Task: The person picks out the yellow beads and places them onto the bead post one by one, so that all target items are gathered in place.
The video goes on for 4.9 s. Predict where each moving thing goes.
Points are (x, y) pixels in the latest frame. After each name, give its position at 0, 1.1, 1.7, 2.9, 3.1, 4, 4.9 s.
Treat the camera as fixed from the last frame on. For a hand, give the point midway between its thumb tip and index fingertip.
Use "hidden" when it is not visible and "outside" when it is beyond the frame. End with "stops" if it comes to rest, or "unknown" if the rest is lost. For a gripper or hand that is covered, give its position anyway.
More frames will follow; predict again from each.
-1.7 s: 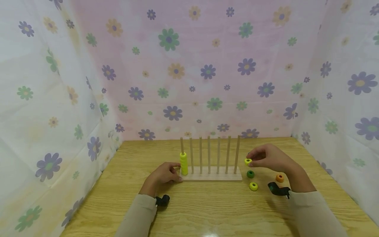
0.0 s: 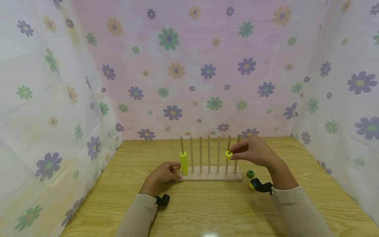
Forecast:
yellow bead: (229, 155) (215, 151) (209, 147) (198, 141) (195, 141) (187, 137) (183, 136)
right hand: (233, 156) (220, 153) (213, 149) (202, 144) (199, 143) (192, 138) (187, 137)

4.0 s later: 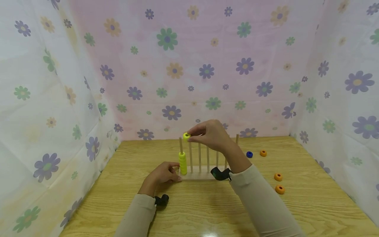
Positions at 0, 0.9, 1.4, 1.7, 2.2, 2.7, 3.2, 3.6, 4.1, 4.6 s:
yellow bead: (186, 137) (181, 136) (181, 136) (180, 135) (179, 136) (179, 136) (179, 137) (179, 137) (182, 151) (182, 151)
right hand: (191, 138) (186, 137) (185, 138) stops

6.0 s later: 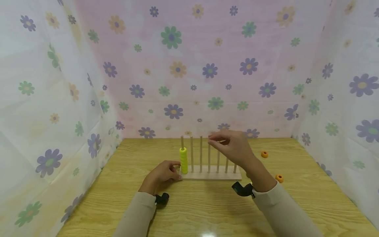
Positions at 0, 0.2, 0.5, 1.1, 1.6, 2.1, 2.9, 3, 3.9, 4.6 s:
right hand: (212, 142) (217, 144) (222, 146) (235, 152) (245, 163) (253, 175) (257, 181) (257, 181) (255, 186) (253, 181)

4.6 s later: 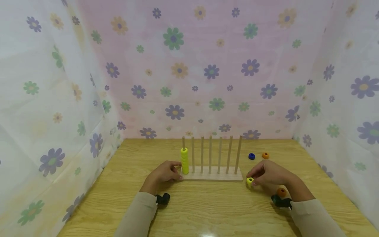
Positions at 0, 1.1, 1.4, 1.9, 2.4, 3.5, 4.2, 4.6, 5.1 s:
yellow bead: (250, 182) (246, 169) (242, 165) (237, 161) (228, 157) (203, 143) (189, 134) (186, 133) (184, 133)
right hand: (254, 181) (250, 170) (246, 166) (241, 162) (233, 159) (207, 146) (193, 136) (190, 135) (188, 135)

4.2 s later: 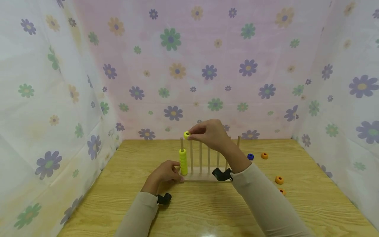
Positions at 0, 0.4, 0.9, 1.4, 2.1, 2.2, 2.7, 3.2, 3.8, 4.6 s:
yellow bead: (187, 135) (183, 134) (181, 134) (181, 134) (181, 135) (181, 135) (181, 135) (180, 137) (181, 137) (182, 148)

